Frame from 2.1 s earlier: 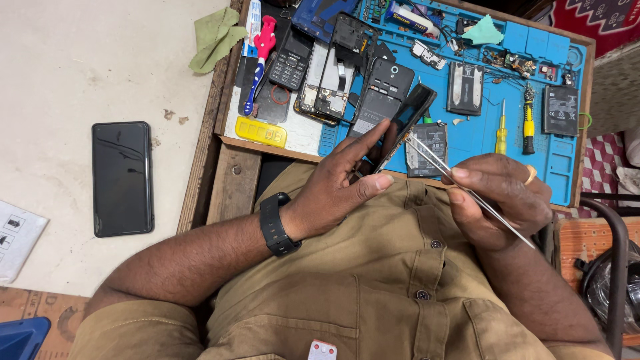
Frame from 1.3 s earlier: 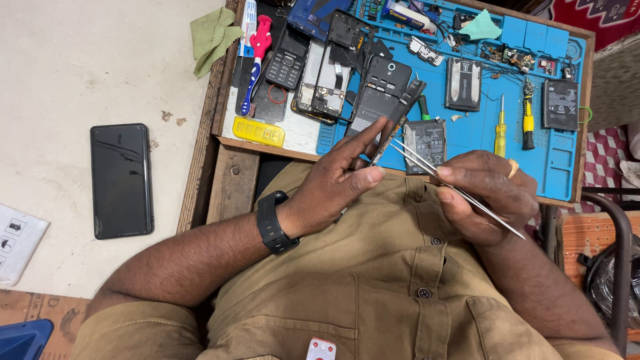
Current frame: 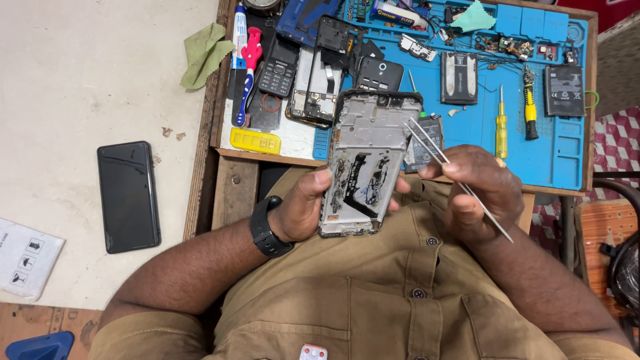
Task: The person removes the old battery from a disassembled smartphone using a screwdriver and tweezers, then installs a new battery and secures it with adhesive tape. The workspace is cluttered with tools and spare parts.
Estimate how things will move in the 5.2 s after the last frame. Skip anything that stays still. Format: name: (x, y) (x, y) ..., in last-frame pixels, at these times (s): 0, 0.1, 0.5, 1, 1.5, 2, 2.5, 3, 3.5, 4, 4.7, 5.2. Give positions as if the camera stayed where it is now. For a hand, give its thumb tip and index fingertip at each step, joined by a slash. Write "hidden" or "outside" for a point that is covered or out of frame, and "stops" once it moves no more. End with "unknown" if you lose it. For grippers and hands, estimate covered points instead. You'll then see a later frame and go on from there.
metal tweezers: (460, 180) (455, 186) (454, 182) (443, 185) (440, 186) (450, 187) (458, 178) (438, 180) (436, 179) (431, 200) (431, 222) (435, 219)
left hand: (326, 167)/(390, 158) (328, 170)/(393, 160) (328, 176)/(394, 167) (328, 177)/(394, 167) (331, 177)/(392, 173) (330, 171)/(393, 165) (328, 172)/(392, 166) (330, 174)/(394, 167) (328, 170)/(390, 163) (333, 168)/(374, 181) (331, 168)/(391, 163) (332, 169)/(392, 166)
right hand: (458, 203)/(450, 168) (451, 210)/(444, 176) (444, 189)/(444, 164) (429, 193)/(430, 172) (421, 185)/(430, 170) (439, 190)/(437, 168) (447, 187)/(440, 170) (428, 187)/(420, 171) (418, 184)/(416, 168) (410, 194)/(416, 178) (406, 217)/(412, 204) (413, 219)/(415, 206)

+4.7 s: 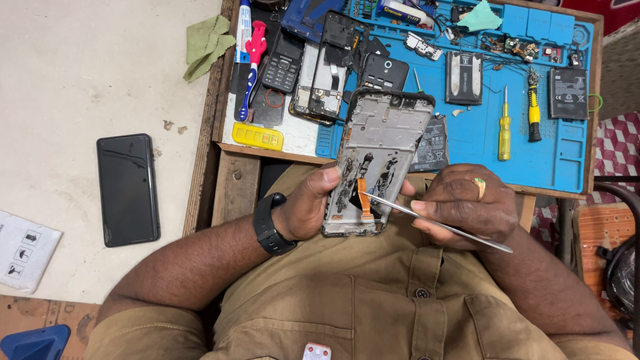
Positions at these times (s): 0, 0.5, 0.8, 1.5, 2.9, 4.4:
disassembled smartphone frame: (373, 163) (376, 165) (358, 147) (358, 145) (356, 143) (359, 150)
metal tweezers: (437, 222) (441, 219) (437, 236) (427, 177) (418, 160) (422, 191)
left hand: (337, 166)/(396, 162) (338, 167)/(397, 165) (322, 144)/(382, 140) (325, 149)/(385, 146) (324, 149)/(379, 143) (331, 144)/(383, 145)
right hand: (411, 217)/(418, 204) (418, 218)/(421, 205) (412, 236)/(412, 220) (414, 180)/(409, 173) (413, 156)/(405, 164) (398, 185)/(402, 171)

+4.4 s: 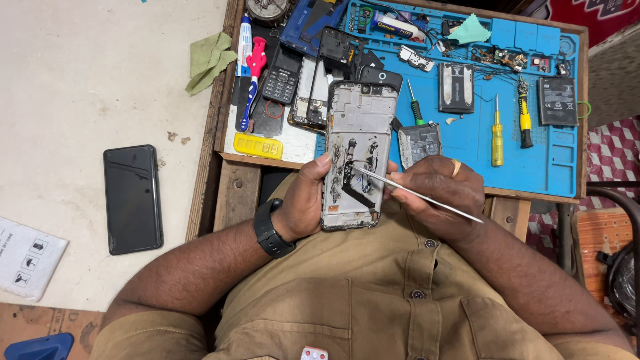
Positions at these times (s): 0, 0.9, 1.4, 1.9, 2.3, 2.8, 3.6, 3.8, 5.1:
metal tweezers: (417, 194) (429, 182) (436, 191) (446, 208) (457, 212) (440, 203) (425, 202) (422, 203) (413, 195)
left hand: (329, 151)/(379, 151) (329, 151)/(380, 154) (353, 173)/(366, 163) (354, 165)/(361, 152) (348, 158)/(358, 147) (351, 160)/(360, 155) (356, 167)/(362, 161) (356, 168)/(362, 159) (356, 164)/(362, 154)
right hand: (394, 188)/(397, 175) (404, 178)/(406, 164) (400, 183)/(405, 171) (401, 189)/(404, 175) (406, 194)/(411, 178) (403, 193)/(408, 177) (390, 185)/(398, 179) (388, 185)/(395, 180) (395, 180)/(400, 169)

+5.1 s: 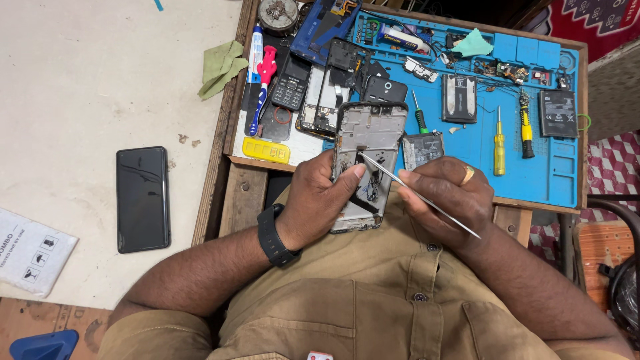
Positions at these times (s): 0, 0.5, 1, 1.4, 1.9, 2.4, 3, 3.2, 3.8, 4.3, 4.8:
disassembled smartphone frame: (364, 167) (343, 151) (343, 152) (341, 150) (344, 155) (371, 191) stops
metal tweezers: (420, 196) (494, 143) (461, 152) (452, 133) stops
black phone battery with worn tape edge: (423, 151) (423, 151) (423, 151) (428, 159) (430, 158) (422, 184) (433, 201) (435, 202) (433, 202) (420, 203) (425, 201)
left hand: (361, 167)/(367, 158) (339, 150)/(349, 140) (338, 153)/(345, 137) (336, 151)/(345, 132) (342, 158)/(348, 139) (363, 186)/(378, 176) (364, 193)/(380, 186) (364, 192)/(379, 186) (361, 194)/(376, 189) stops
right hand: (400, 184)/(405, 173) (469, 130)/(473, 121) (461, 155)/(444, 144) (431, 160)/(444, 149) (432, 160)/(437, 152) (408, 183)/(403, 159) (416, 166)/(413, 157) (424, 162)/(421, 157) (439, 164)/(427, 163) (426, 167)/(421, 169) (440, 162)/(422, 167)

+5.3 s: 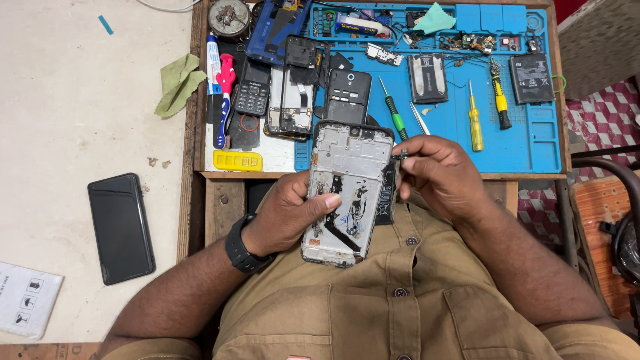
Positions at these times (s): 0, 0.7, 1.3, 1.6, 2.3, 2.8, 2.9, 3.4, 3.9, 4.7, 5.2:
disassembled smartphone frame: (346, 193) (343, 181) (315, 155) (316, 157) (324, 157) (331, 159) (334, 159) (339, 160) (340, 161) (344, 170) (348, 170)
black phone battery with worn tape edge: (386, 194) (388, 167) (437, 134) (421, 135) (414, 147) (377, 171) (368, 172) (357, 181) (356, 186) (346, 193) (347, 193)
left hand: (335, 199)/(350, 189) (332, 187)/(347, 175) (313, 165)/(319, 143) (314, 164)/(320, 144) (309, 157)/(329, 143) (304, 152)/(332, 155) (305, 153)/(336, 151) (312, 155)/(344, 152) (315, 157)/(345, 148) (305, 180)/(351, 161) (346, 197)/(351, 166)
right hand: (407, 159)/(392, 154) (386, 186)/(379, 176) (447, 142)/(426, 109) (467, 116)/(408, 96) (428, 125)/(400, 118) (390, 168)/(397, 118) (382, 168)/(387, 125) (371, 178)/(371, 140) (372, 184)/(370, 154) (366, 198)/(355, 155) (363, 196)/(356, 149)

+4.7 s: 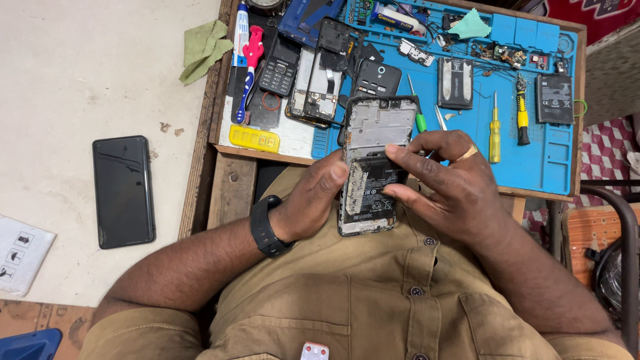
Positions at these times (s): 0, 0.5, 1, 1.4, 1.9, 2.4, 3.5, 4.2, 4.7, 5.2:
disassembled smartphone frame: (375, 163) (375, 164) (388, 171) (387, 170) (376, 152) (370, 152) (361, 155) (370, 158) (370, 156) (365, 154)
metal tweezers: (441, 120) (441, 120) (441, 120) (441, 120) (441, 120) (441, 120) (464, 128) (565, 152) (501, 175) (488, 177)
black phone battery with worn tape edge: (371, 187) (370, 187) (381, 194) (380, 193) (375, 171) (369, 170) (364, 175) (373, 181) (371, 180) (368, 178)
left hand: (338, 168)/(378, 155) (370, 191)/(377, 161) (373, 204)/(384, 173) (375, 200)/(385, 169) (371, 193)/(378, 173) (369, 190)/(376, 174) (365, 196)/(373, 183) (373, 204)/(380, 187) (373, 201)/(382, 177) (370, 202)/(376, 179)
right hand: (388, 194)/(389, 150) (385, 192)/(389, 144) (410, 185)/(406, 171) (411, 181)/(405, 171) (394, 177)/(390, 165) (388, 182)/(389, 171) (455, 137)/(457, 127) (531, 158)/(510, 153) (498, 178)/(478, 167) (466, 182)/(456, 161)

